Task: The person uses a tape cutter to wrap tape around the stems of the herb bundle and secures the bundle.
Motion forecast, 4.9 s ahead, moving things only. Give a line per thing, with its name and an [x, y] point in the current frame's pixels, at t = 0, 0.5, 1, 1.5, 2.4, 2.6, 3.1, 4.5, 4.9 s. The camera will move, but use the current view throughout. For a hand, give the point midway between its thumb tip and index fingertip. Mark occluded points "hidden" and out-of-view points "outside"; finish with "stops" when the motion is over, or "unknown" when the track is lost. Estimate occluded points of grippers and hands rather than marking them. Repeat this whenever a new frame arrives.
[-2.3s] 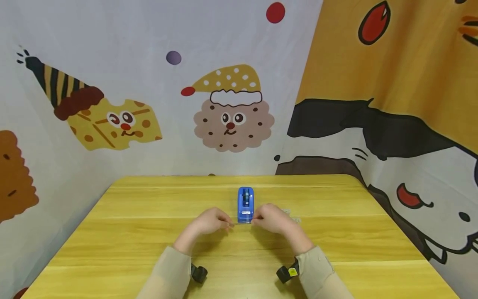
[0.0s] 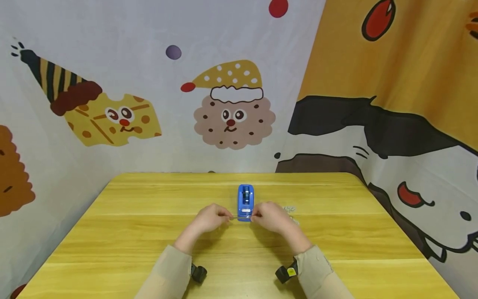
left hand: [232, 220] [231, 220] [232, 211] [241, 189] [243, 193] [243, 193] [243, 193] [233, 218] [232, 219]

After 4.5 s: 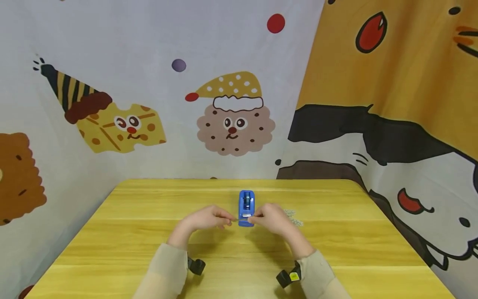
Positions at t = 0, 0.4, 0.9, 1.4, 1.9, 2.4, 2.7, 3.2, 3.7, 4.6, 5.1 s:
dried herb bundle with white flowers: [272, 220] [271, 219] [271, 218] [271, 218] [269, 216] [270, 215] [269, 214] [270, 214] [271, 214] [273, 226] [275, 231]
left hand: [233, 221] [232, 222] [233, 221] [231, 222] [231, 219] [231, 218] [232, 217] [231, 218] [232, 218] [229, 231] [228, 237]
right hand: [251, 223] [251, 222] [251, 219] [248, 223] [247, 220] [247, 217] [248, 214] [248, 217] [248, 218] [256, 228] [259, 234]

